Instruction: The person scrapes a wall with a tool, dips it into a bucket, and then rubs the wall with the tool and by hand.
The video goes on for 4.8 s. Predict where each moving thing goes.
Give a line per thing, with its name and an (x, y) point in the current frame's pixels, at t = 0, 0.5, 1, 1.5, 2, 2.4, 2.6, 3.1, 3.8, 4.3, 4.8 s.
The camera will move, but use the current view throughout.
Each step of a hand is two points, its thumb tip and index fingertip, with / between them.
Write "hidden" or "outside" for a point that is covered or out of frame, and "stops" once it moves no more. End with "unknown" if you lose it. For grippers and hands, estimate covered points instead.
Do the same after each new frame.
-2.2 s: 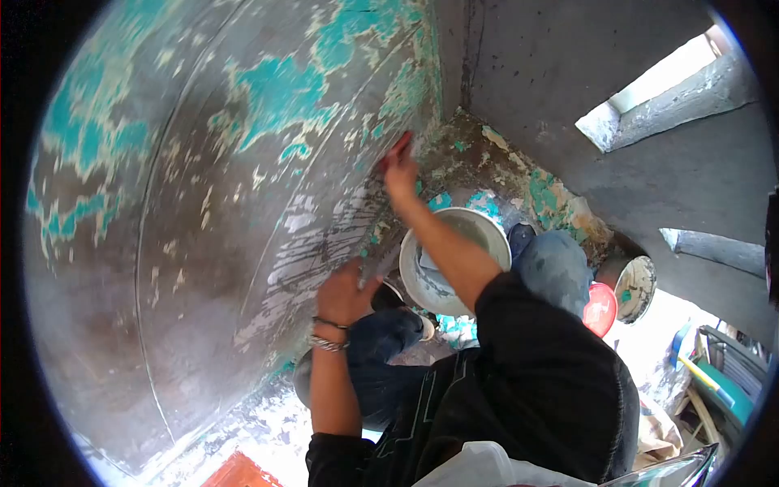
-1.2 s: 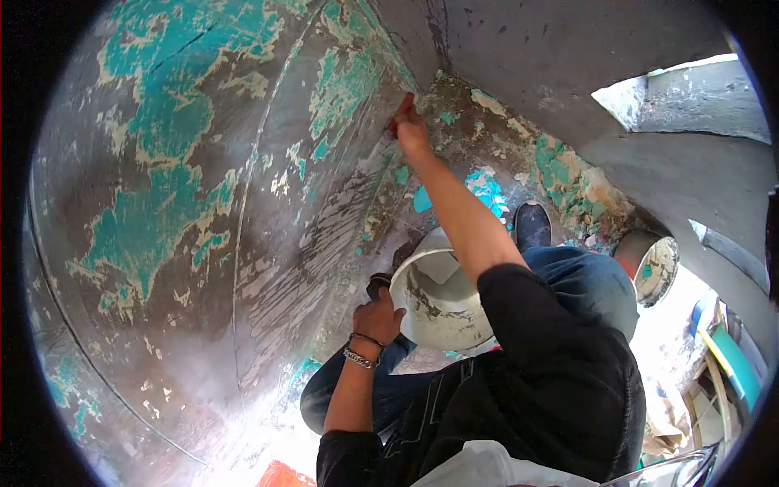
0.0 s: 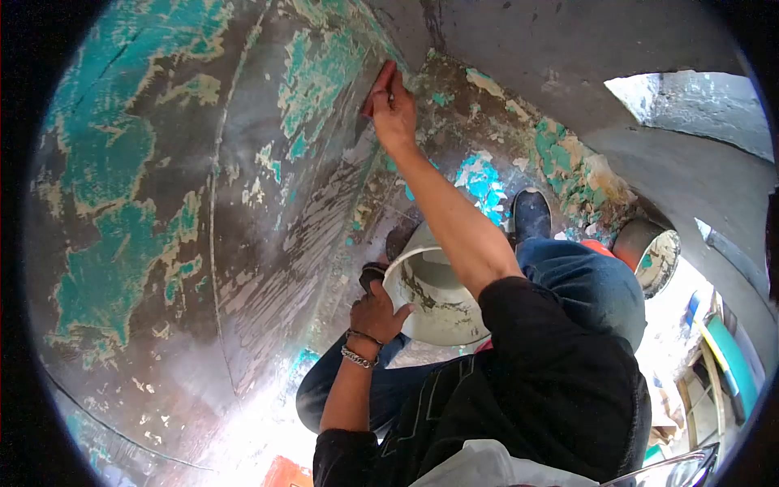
red and purple sanding block: (379, 89) (392, 84) (375, 135) (362, 159) (376, 95) (338, 187) (403, 273) (450, 270) (370, 336) (311, 338) (263, 346)
left hand: (411, 306)/(379, 290) (413, 305)/(380, 287) (411, 305)/(379, 287) (414, 307)/(379, 285) (417, 312)/(381, 286) (407, 303)/(375, 283) (383, 302)/(360, 292) (410, 334)/(406, 321) (333, 373)/(363, 320) (283, 354)/(302, 315) (248, 364)/(265, 341)
right hand: (382, 85)/(393, 71) (415, 70)/(394, 60) (381, 112)/(379, 116) (371, 125)/(344, 129) (377, 91)/(368, 100) (343, 184)/(334, 172) (401, 268)/(384, 261) (434, 271)/(441, 264) (380, 315)/(360, 317) (337, 328)/(358, 292) (360, 383)/(340, 352)

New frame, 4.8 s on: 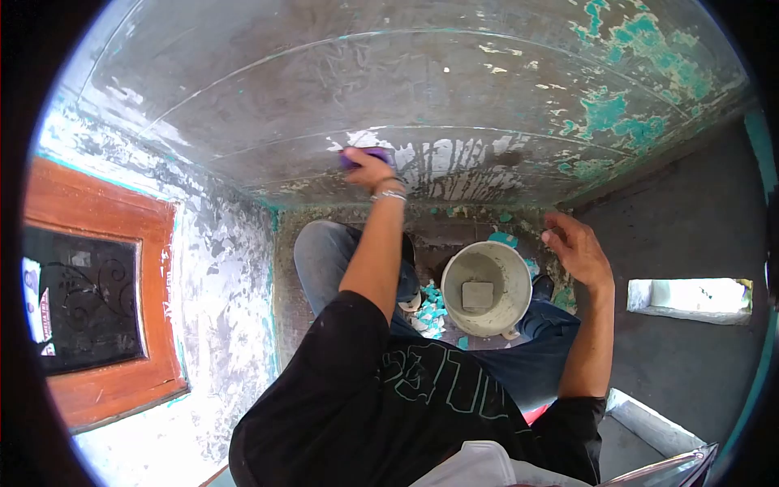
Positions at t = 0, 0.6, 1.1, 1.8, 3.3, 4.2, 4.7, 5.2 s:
red and purple sanding block: (366, 158) (407, 152) (363, 151) (369, 145) (390, 147) (314, 157) (427, 152) (472, 153)
left hand: (347, 144)/(361, 160) (391, 137)/(384, 155) (353, 134)/(344, 148) (387, 138)/(351, 141) (408, 145)/(379, 145) (326, 141)/(305, 154) (442, 140)/(417, 148) (479, 141)/(451, 146)
right hand: (545, 234)/(549, 217) (552, 255)/(555, 231) (538, 241)/(538, 220) (519, 239)/(519, 218) (522, 247)/(522, 221) (529, 250)/(531, 224) (537, 246)/(539, 221) (554, 251)/(558, 228)

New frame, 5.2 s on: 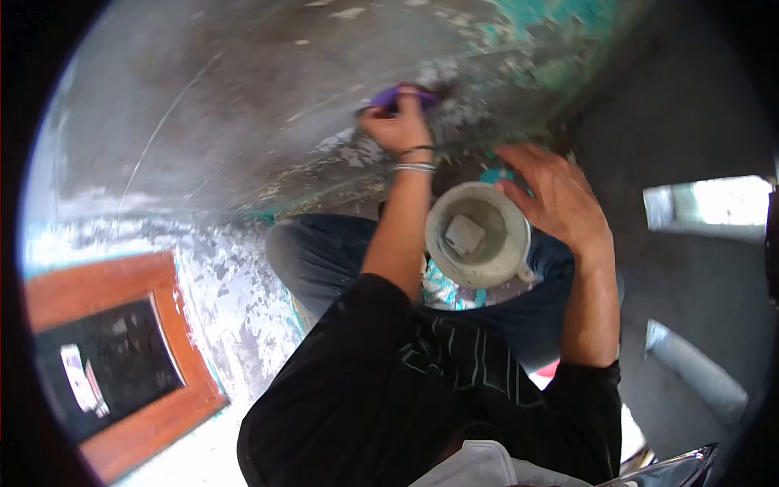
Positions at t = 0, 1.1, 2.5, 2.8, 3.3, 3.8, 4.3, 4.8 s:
red and purple sanding block: (402, 101) hidden hidden (471, 234) (502, 222) (478, 230) (485, 76) (426, 69)
left hand: (403, 86)/(378, 102) (482, 234)/(477, 218) (430, 138)/(427, 102) (419, 138)/(416, 101) (469, 215)/(487, 186) (471, 192)/(472, 188) (388, 170)/(388, 150) (371, 163)/(367, 145)
right hand: (507, 183)/(507, 153) (548, 212)/(552, 178) (476, 221)/(490, 206) (469, 222)/(480, 205) (508, 205)/(483, 203) (505, 216)/(470, 202) (485, 67)/(503, 75) (413, 74)/(457, 65)

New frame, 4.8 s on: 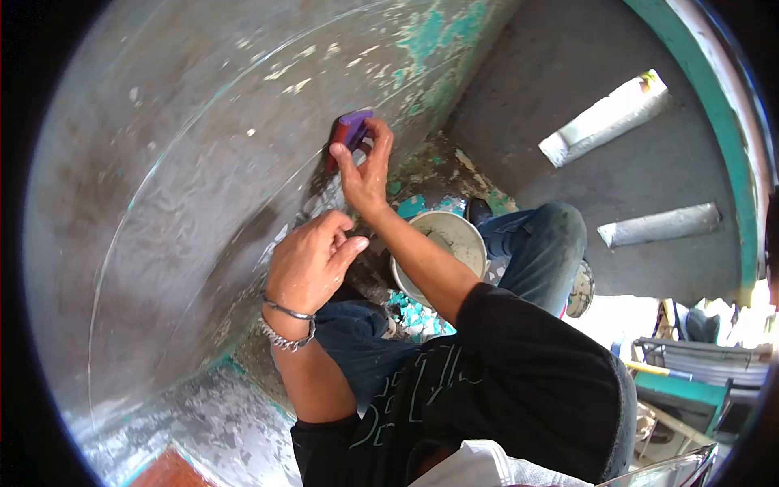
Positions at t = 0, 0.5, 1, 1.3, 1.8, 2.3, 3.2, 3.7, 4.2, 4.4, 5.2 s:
red and purple sanding block: (349, 131) (381, 132) (296, 227) (358, 165) (330, 183) (334, 171) (434, 93) (449, 79) (366, 175) (369, 169) (349, 184)
left hand: (363, 241)/(345, 227) (327, 255)/(310, 244) (289, 232)/(284, 227) (265, 262)/(264, 263) (275, 239)/(270, 237) (291, 212)/(281, 208) (297, 231)/(285, 223) (341, 216)/(325, 205) (352, 209)/(344, 197) (337, 234)/(324, 221) (343, 275)/(326, 256)
right hand: (341, 141)/(374, 117) (382, 127)/(389, 128) (297, 215)/(299, 225) (357, 162)/(352, 172) (335, 168)/(334, 180) (332, 162)/(349, 162) (432, 82)/(437, 86) (453, 69)/(453, 73) (370, 156)/(365, 164) (377, 159)/(367, 162) (361, 165)/(352, 172)

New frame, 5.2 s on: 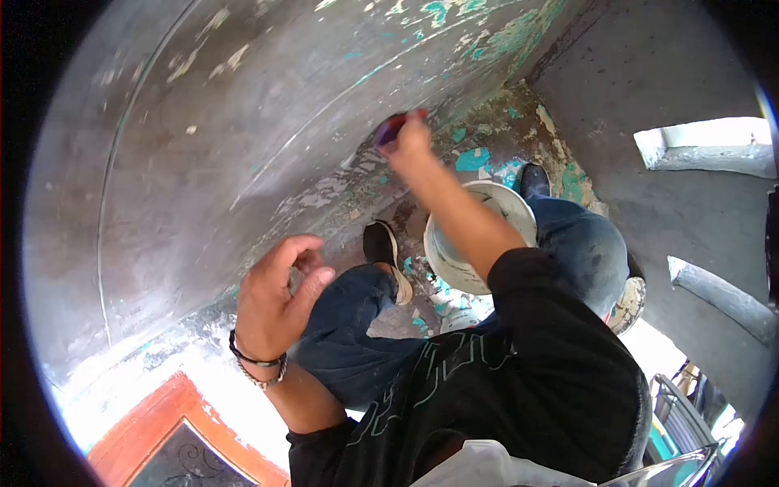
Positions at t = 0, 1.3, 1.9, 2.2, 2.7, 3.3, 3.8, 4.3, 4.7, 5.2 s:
red and purple sanding block: (397, 128) (311, 207) (303, 204) (475, 213) (460, 243) (347, 167) (348, 158) (298, 190) (379, 152) (395, 150)
left hand: (328, 272)/(313, 247) (348, 267)/(340, 245) (255, 276)/(252, 263) (165, 282)/(166, 268) (175, 272)/(176, 261) (177, 269)/(177, 258) (168, 308)/(169, 298) (169, 301)/(167, 293) (173, 310)/(172, 301) (159, 337)/(161, 327)
right hand: (413, 109)/(403, 115) (331, 191)/(320, 197) (312, 189)/(312, 195) (472, 200)/(457, 193) (460, 252)/(469, 244) (364, 150)/(367, 160) (362, 146)/(355, 149) (320, 172)/(301, 177) (387, 133)/(375, 135) (385, 142)/(373, 139)

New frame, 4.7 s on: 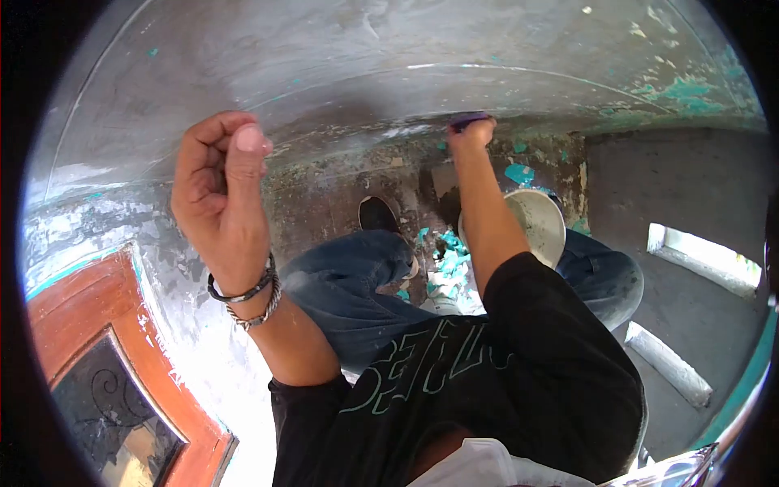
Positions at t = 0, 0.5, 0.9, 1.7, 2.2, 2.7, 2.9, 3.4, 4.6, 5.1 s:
red and purple sanding block: (469, 122) (478, 128) (400, 131) (420, 125) (404, 162) (517, 225) (498, 210) (531, 228) (402, 142) (403, 137)
left hand: (244, 127)/(243, 114) (155, 171)/(167, 156) (161, 156)/(172, 143) (117, 195)/(133, 173) (279, 136)/(273, 127) (110, 228)/(142, 169) (248, 155)/(256, 144) (369, 142)/(356, 124) (360, 157)/(353, 119) (359, 153)/(345, 132)
right hand: (491, 113)/(472, 106) (475, 117)/(463, 108) (415, 117)/(404, 108) (448, 118)/(425, 110) (429, 144)/(387, 140) (511, 217)/(506, 211) (492, 210)/(501, 201) (525, 225)/(526, 232) (423, 125)/(408, 121) (419, 126)/(407, 124)

